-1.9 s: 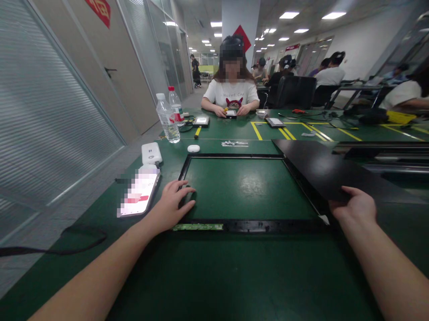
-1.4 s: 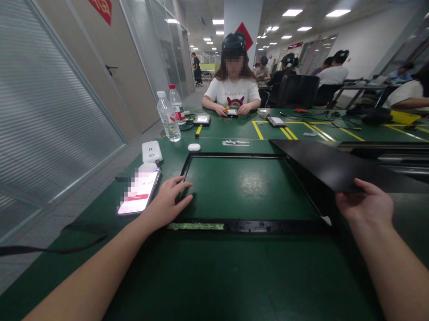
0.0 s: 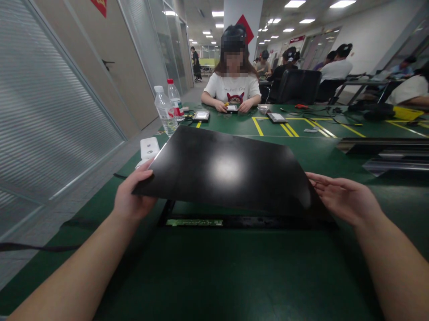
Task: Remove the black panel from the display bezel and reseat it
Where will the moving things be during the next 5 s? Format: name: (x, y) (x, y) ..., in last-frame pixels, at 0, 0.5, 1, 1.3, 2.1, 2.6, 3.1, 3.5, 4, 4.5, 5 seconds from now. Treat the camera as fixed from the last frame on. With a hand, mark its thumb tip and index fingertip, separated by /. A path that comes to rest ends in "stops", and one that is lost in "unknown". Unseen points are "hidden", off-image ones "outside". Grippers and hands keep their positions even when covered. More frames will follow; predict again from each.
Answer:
left hand: (157, 168)/(166, 159) (163, 170)/(171, 159) (165, 171)/(173, 160) (162, 169)/(170, 158) (178, 178)/(184, 166) (181, 179)/(186, 166) (181, 179)/(187, 166) (182, 181)/(185, 171) (181, 182)/(184, 170) (182, 178)/(185, 170) (182, 177)/(185, 169)
right hand: (323, 181)/(308, 171) (318, 181)/(311, 173) (317, 181)/(313, 175) (318, 179)/(312, 175) (330, 173)/(318, 176) (327, 173)/(319, 177) (321, 174)/(317, 179) (313, 175)/(310, 180) (312, 175)/(308, 181) (308, 179)/(307, 182) (308, 181)/(308, 182)

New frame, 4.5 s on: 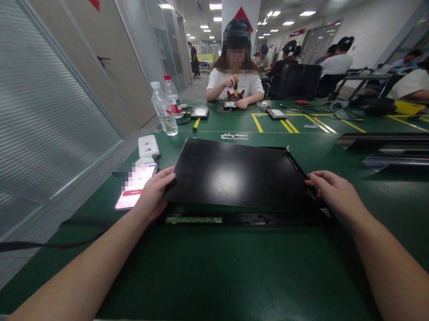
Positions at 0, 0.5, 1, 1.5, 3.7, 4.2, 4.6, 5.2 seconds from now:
left hand: (180, 176)/(184, 168) (181, 175)/(184, 167) (182, 177)/(183, 167) (181, 175)/(184, 166) (184, 188)/(184, 181) (182, 187)/(183, 179) (183, 186)/(184, 176) (180, 188)/(180, 177)

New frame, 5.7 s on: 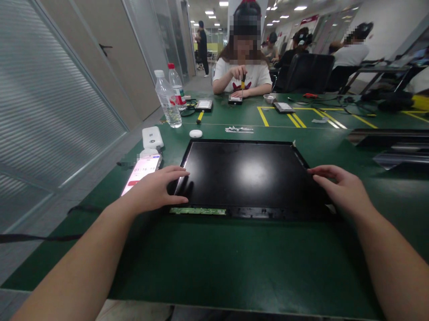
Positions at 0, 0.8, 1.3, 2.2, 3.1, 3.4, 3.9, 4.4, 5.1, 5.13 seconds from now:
left hand: (189, 199)/(189, 175) (190, 201)/(192, 178) (183, 174)/(185, 166) (182, 173)/(188, 167) (188, 203)/(194, 179) (189, 202)/(196, 183) (194, 191)/(192, 175) (182, 180)/(184, 169) stops
right hand: (311, 176)/(308, 173) (302, 176)/(296, 177) (302, 180)/(296, 177) (303, 180)/(297, 177) (303, 181)/(298, 178) (303, 181)/(297, 177) (308, 178)/(304, 173) (305, 189)/(304, 168) (304, 203)/(301, 169) (304, 202)/(301, 169)

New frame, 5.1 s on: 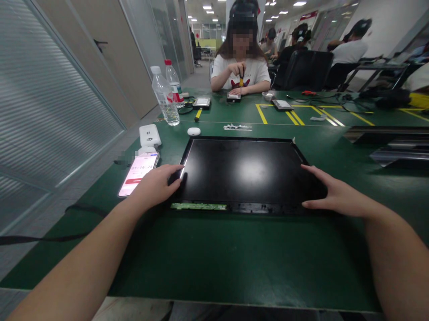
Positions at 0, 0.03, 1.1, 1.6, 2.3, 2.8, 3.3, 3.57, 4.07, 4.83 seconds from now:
left hand: (180, 179)/(183, 168) (180, 179)/(183, 168) (181, 179)/(184, 170) (181, 180)/(184, 170) (180, 178)/(183, 169) (180, 176)/(182, 165) (179, 177)/(183, 171) (177, 177)/(185, 173) (177, 177)/(179, 171) (182, 170)/(185, 162)
right hand: (301, 199)/(299, 166) (302, 199)/(299, 166) (303, 202)/(298, 169) (302, 199)/(299, 166) (301, 200)/(299, 168) (314, 178)/(311, 172) (315, 181)/(307, 176) (319, 182)/(306, 176) (320, 181)/(308, 176) (321, 182)/(310, 176)

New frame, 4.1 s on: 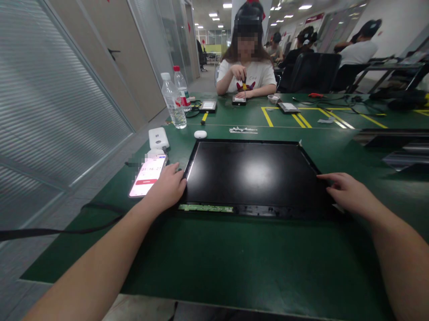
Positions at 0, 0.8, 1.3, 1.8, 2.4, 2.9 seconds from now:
black flat panel: (250, 171) (255, 167) (250, 169) (248, 170) (244, 170) (251, 162)
left hand: (184, 178)/(186, 172) (190, 172)/(192, 164) (197, 168)/(187, 160) (197, 174)/(194, 171) (197, 179)/(190, 168) (197, 174)/(191, 154)

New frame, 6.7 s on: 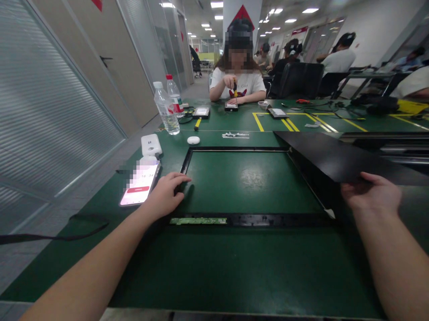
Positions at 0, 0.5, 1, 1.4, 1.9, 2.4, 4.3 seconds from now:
black flat panel: (342, 159) (314, 155) (273, 170) (236, 166) (229, 166) (231, 166) (241, 175)
left hand: (182, 194)/(191, 181) (178, 168)/(180, 165) unknown
right hand: (355, 176)/(370, 172) (359, 172)/(366, 165) (343, 172)/(347, 174) (326, 174)/(314, 166) (325, 169)/(315, 169) (325, 169)/(316, 171) (311, 175)/(310, 179)

